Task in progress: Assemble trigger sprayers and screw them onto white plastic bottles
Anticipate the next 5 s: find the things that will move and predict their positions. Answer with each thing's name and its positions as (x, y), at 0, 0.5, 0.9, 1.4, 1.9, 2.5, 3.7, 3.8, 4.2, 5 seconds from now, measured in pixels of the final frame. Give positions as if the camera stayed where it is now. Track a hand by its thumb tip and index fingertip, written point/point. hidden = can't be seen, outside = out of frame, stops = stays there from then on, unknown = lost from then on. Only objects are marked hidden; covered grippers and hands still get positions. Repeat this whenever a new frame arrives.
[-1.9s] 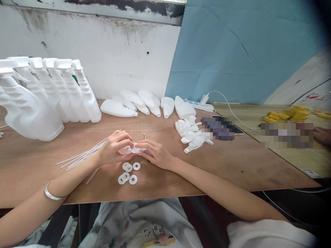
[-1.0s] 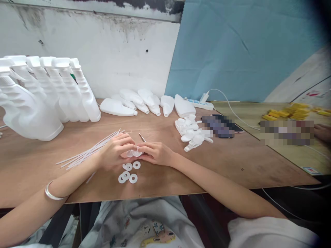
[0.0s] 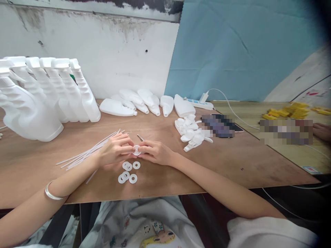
thin white dip tube: hidden hidden hidden hidden hidden hidden (106, 110) (106, 111) (101, 109) (90, 120)
left hand: (135, 154)/(134, 153) (135, 151)/(134, 150) (135, 152)/(134, 148) (138, 152)/(136, 149) (135, 149)/(135, 145) (138, 151)/(137, 148) (120, 126)/(119, 125) (121, 127)/(119, 126) (123, 129)/(120, 127) (131, 138)/(128, 136)
right hand: (140, 155)/(137, 153) (140, 150)/(137, 151) (140, 152)/(136, 145) (140, 153)/(137, 143) stops

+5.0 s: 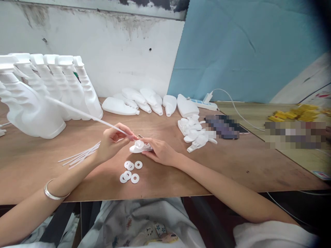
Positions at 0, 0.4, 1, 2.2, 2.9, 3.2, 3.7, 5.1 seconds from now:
thin white dip tube: (93, 118) (102, 111) (104, 108) (96, 129) (93, 150) (95, 126) (123, 101) (133, 109)
white plastic bottle: (149, 96) (149, 96) (149, 96) (149, 96) (149, 96) (149, 96) (149, 96) (143, 54)
left hand: (134, 137)/(131, 135) (138, 139)/(135, 137) (140, 141)/(137, 138) (141, 142)/(135, 142) (141, 143)/(132, 145) (140, 142)/(134, 143) (142, 146)/(139, 139) (140, 151)/(140, 146)
right hand: (144, 152)/(140, 141) (144, 152)/(140, 141) (143, 152)/(140, 141) (143, 153)/(139, 142) (142, 154)/(139, 142) (142, 153)/(139, 142) (145, 149)/(141, 138) (145, 54)/(142, 66)

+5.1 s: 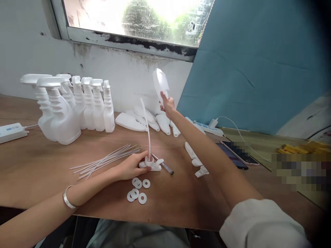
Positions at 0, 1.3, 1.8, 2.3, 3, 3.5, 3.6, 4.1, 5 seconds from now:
white trigger sprayer head: (151, 165) (146, 152) (133, 152) (133, 154) (134, 156) stops
thin white dip tube: (147, 127) (149, 142) hidden hidden hidden hidden hidden hidden hidden
white plastic bottle: (161, 85) (168, 91) (185, 141) (182, 144) (182, 144) (183, 144) (183, 144) (182, 145) (180, 143)
left hand: (150, 168)/(151, 163) (149, 157)/(146, 152) (138, 141)/(142, 148) (140, 146)/(143, 149) (141, 145)/(144, 151) (140, 146)/(143, 149) (140, 146)/(143, 150) (140, 146)/(143, 149) (142, 146)/(145, 152)
right hand: (163, 85)/(159, 92) (156, 118)/(160, 116) (156, 146)/(157, 146) (156, 150)/(156, 148) (155, 151)/(154, 149) (156, 151)/(154, 150) (155, 152)/(154, 151) (154, 151)/(153, 149) (156, 150)/(155, 149)

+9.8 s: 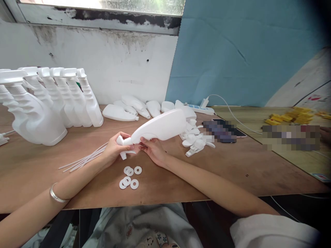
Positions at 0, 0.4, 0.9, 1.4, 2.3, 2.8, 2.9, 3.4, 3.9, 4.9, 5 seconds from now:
white trigger sprayer head: (123, 146) (124, 150) (124, 149) (123, 148) (124, 149) (124, 147) (124, 147) (125, 148) (123, 147) (128, 152) (129, 156)
left hand: (136, 146)/(130, 138) (131, 137)/(131, 140) (132, 138)/(131, 139) (132, 139)/(131, 138) (131, 137)/(135, 140) (133, 140)/(134, 140) (133, 140)/(134, 140) (133, 137)/(138, 142) (134, 139)/(136, 142) (132, 146)/(142, 140) (133, 150)/(143, 149)

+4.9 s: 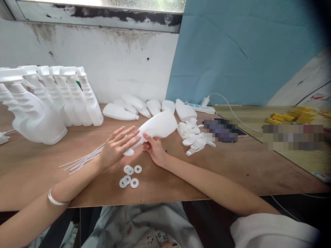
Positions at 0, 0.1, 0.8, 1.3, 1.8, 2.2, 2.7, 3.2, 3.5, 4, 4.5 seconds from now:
white trigger sprayer head: (128, 151) (129, 155) (122, 149) (119, 168) (118, 170) (118, 170) (118, 172) (118, 175) (117, 175) (111, 159) (41, 48)
white plastic bottle: (157, 126) (156, 126) (153, 127) (141, 133) (142, 133) (142, 134) (141, 134) (141, 135) (141, 135) (138, 134) (99, 112)
left hand: (132, 145)/(142, 139) (133, 150)/(143, 148) (133, 143)/(129, 124) (141, 160)/(135, 129) (141, 160)/(139, 136) (141, 160)/(141, 135) (140, 158)/(141, 135) (136, 156)/(142, 139) (138, 157)/(143, 140) (138, 155)/(136, 133) (89, 78)/(79, 54)
right hand: (144, 133)/(145, 139) (143, 135)/(145, 141) (144, 134)/(143, 140) (139, 145)/(134, 147) (139, 146)/(134, 145) (139, 147)/(132, 146) (139, 148)/(133, 148) stops

